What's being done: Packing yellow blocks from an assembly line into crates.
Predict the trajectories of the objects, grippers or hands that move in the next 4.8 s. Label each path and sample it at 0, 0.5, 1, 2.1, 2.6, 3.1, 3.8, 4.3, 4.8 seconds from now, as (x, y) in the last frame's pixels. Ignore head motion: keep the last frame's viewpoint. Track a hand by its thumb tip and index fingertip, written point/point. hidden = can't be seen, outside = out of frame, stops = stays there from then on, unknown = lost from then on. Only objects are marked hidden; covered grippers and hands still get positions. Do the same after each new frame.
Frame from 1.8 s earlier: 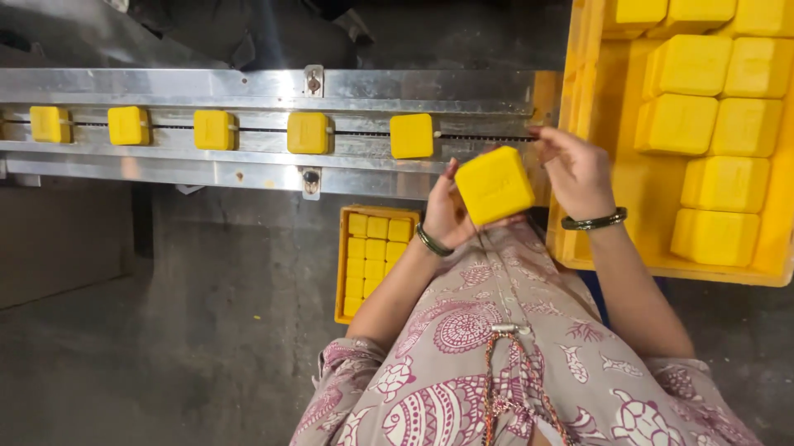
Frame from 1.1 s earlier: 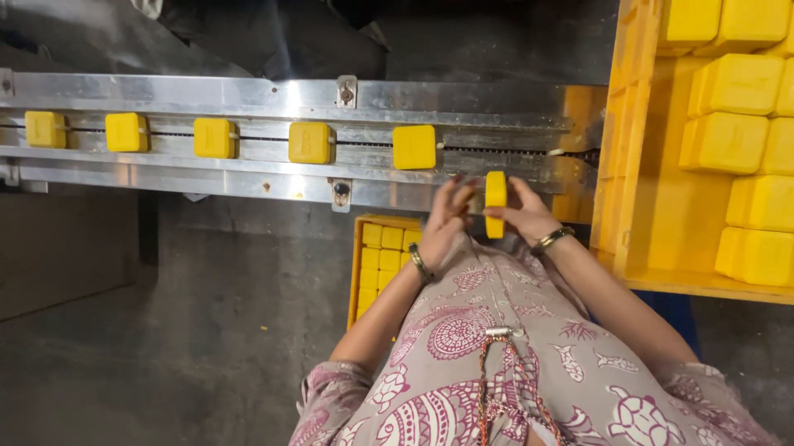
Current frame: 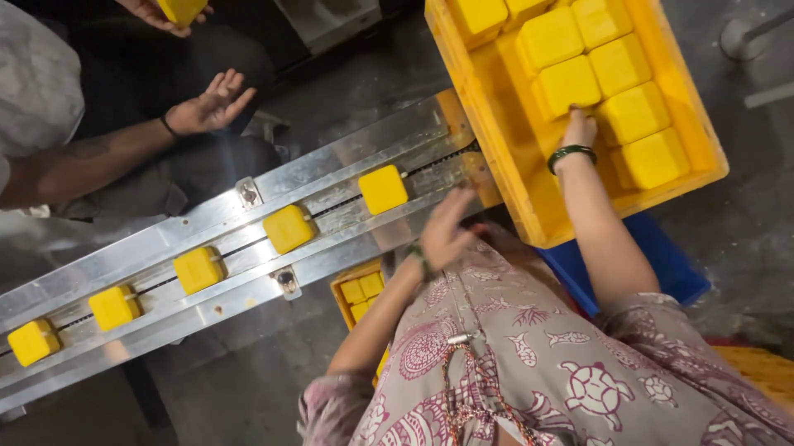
yellow square block: (568, 85) (563, 79) (517, 124) (389, 226) (388, 182) (275, 235) stops
yellow square block: hidden hidden (485, 135) (388, 238) (371, 236) (431, 179) (370, 197) stops
yellow square block: (551, 37) (551, 37) (551, 37) (551, 37) (551, 37) (551, 37) (551, 37) (560, 42) (540, 52)
left hand: (471, 233)/(469, 191) (528, 237)/(524, 207) (472, 203)/(473, 174) (361, 242)/(384, 231) (339, 253)/(362, 228) (408, 248)/(390, 221) (402, 242)/(393, 224) (498, 243)/(501, 200) (510, 245)/(513, 222)
right hand: (576, 103)/(580, 103) (558, 83)/(559, 92) (535, 137)/(538, 115) (420, 236)/(387, 192) (401, 199)/(399, 180) (433, 212)/(433, 149) (475, 116)/(473, 97) (570, 33)/(563, 45) (547, 50)/(553, 64)

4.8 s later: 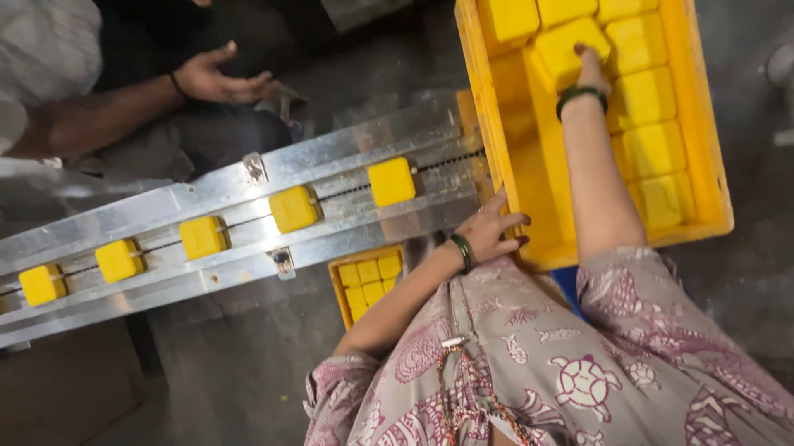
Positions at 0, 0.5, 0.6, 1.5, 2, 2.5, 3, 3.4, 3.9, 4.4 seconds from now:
yellow square block: (573, 50) (437, 206) (412, 217) (371, 226) (375, 217) (378, 219) (404, 181) (397, 172) (247, 242) (247, 242)
yellow square block: hidden (418, 202) (414, 204) (376, 220) (371, 218) (368, 220) (374, 254) (371, 241) (381, 238) (423, 190)
left hand: (521, 243)/(526, 220) (399, 181)/(450, 171) (393, 194)/(436, 182) (387, 237)/(372, 186) (386, 237)/(359, 186) (388, 244)/(352, 193) (371, 259)/(361, 235) (338, 259)/(356, 221) (337, 247)/(366, 210) (396, 232)/(391, 204)
right hand: (579, 49)/(583, 64) (456, 188)/(442, 150) (434, 196)/(428, 156) (406, 261)/(412, 238) (407, 260)/(407, 234) (415, 250)/(422, 206) (424, 209)/(403, 151) (414, 183)/(407, 153) (411, 218)/(393, 196) (426, 217)/(423, 157)

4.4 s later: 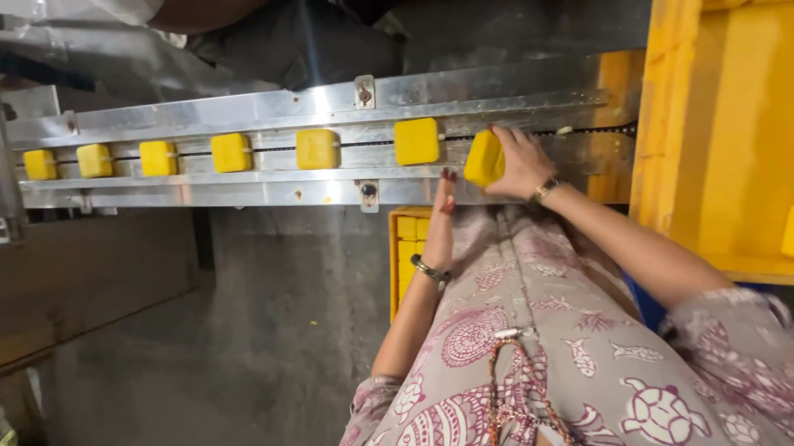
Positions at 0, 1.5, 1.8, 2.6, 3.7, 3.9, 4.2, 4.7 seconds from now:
yellow square block: (484, 159) (394, 160) stops
yellow square block: hidden (784, 139) (756, 139) (768, 173) (524, 257) (523, 261) (566, 176) (557, 172)
yellow square block: hidden hidden hidden (676, 177) (503, 243) (497, 243) (472, 224) (493, 213)
left hand: (450, 197)/(448, 167) (592, 211)/(557, 154) (596, 212)/(575, 154) (611, 210)/(585, 158) (484, 210)/(515, 205) (483, 214)/(513, 214) (451, 217)/(480, 209) (455, 203)/(497, 184)
right hand: (481, 188)/(492, 124) (696, 157)/outside (692, 156)/outside (674, 187)/(734, 150) (548, 265)/(504, 212) (548, 251)/(505, 209) (571, 193)/(579, 126) (536, 201)/(543, 161)

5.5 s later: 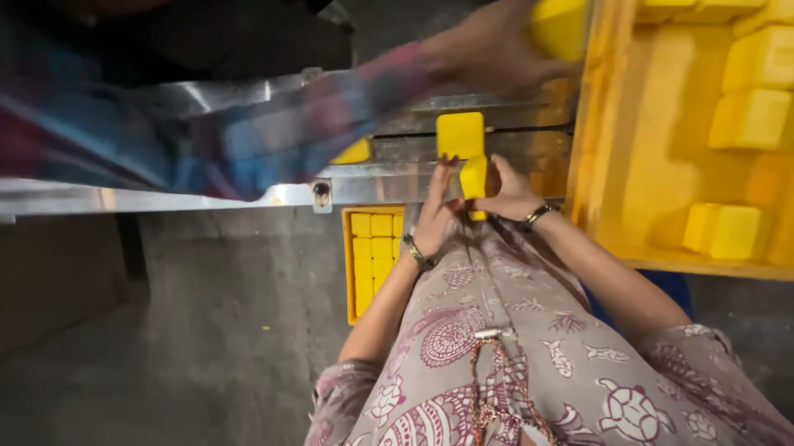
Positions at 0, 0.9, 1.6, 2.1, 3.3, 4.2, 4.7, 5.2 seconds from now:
yellow square block: (474, 186) (531, 139) (273, 136) stops
yellow square block: (729, 232) (729, 232) (712, 247) (648, 209) (680, 185) (656, 166) (507, 168) (415, 155)
yellow square block: hidden hidden hidden (634, 228) (650, 190) (610, 169) (470, 168) (395, 160)
left hand: (460, 203)/(446, 155) (451, 193)/(438, 158) (458, 192)/(448, 154) (531, 192)/(503, 147) (555, 197)/(523, 145) (540, 199)/(512, 148) (471, 150)/(513, 140) (441, 158)/(440, 129)
right hand: (475, 198)/(486, 154) (537, 149)/(536, 123) (689, 193)/(742, 171) (633, 203)/(661, 169) (652, 205)/(689, 166) (641, 159)/(644, 146) (532, 139)/(535, 114) (458, 182)/(471, 117)

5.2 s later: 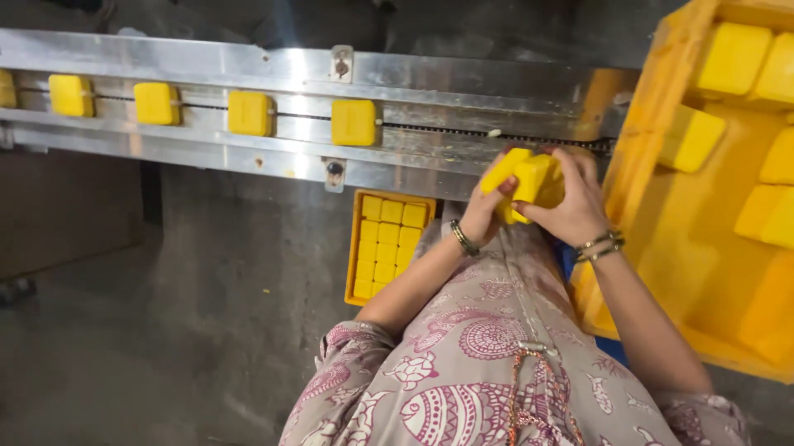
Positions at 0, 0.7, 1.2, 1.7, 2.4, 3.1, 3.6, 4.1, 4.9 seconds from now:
yellow square block: (537, 181) (541, 138) (528, 131) (394, 115) stops
yellow square block: (504, 177) (435, 186) (451, 168) (507, 194) (512, 133) stops
yellow square block: (692, 139) (692, 139) (692, 139) (692, 139) (703, 133) (702, 154) (708, 211) (681, 223) (525, 199)
left hand: (510, 178)/(512, 149) (419, 196)/(428, 191) (418, 164)/(448, 157) (473, 176)/(493, 174) (461, 190)/(466, 186) (469, 193)/(478, 184) (569, 253)/(573, 158) (578, 248)/(543, 148) (507, 211)/(506, 199)
right hand: (519, 206)/(552, 147) (550, 171)/(536, 124) (511, 191)/(518, 147) (488, 230)/(490, 171) (678, 138)/(692, 117) (673, 157)/(712, 139) (693, 175)/(591, 146) (655, 160)/(565, 142) (537, 199)/(551, 166)

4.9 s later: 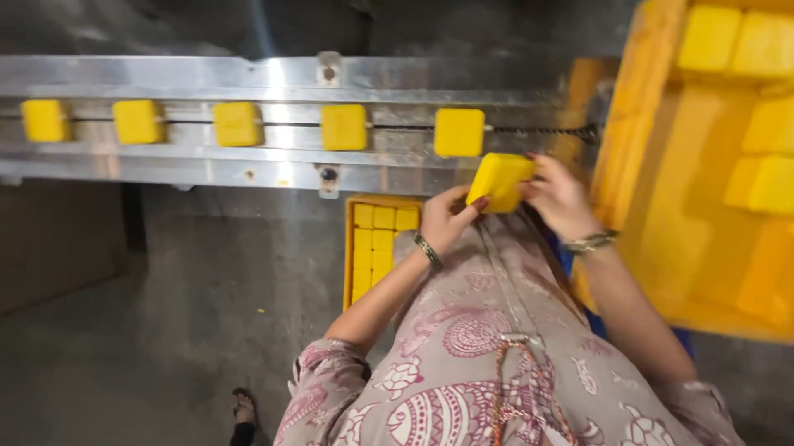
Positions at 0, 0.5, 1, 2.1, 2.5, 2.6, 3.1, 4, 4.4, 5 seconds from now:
yellow square block: (500, 182) (561, 135) (704, 88) (704, 88) (704, 88) (704, 88) (482, 118) (394, 127) stops
yellow square block: (764, 185) (764, 185) (764, 185) (716, 171) (722, 151) (724, 156) (716, 172) (618, 152) (540, 168) (470, 144)
yellow square block: hidden hidden hidden (660, 186) (671, 171) (670, 170) (633, 175) (550, 187) (493, 189) (435, 190)
left hand: (490, 209)/(488, 198) (500, 226)/(497, 199) (489, 222)/(492, 197) (602, 246)/(599, 180) (593, 217)/(584, 168) (545, 190)/(542, 159) (470, 161)/(468, 124) (501, 149)/(533, 145) (491, 159)/(525, 149) (431, 183)/(432, 173)
right hand: (517, 195)/(528, 162) (531, 180)/(536, 124) (735, 157)/(764, 153) (687, 177)/(702, 188) (706, 158)/(737, 170) (716, 163)/(735, 166) (724, 178)/(715, 174) (625, 160)/(615, 136) (570, 144)/(559, 129) (470, 178)/(466, 120)

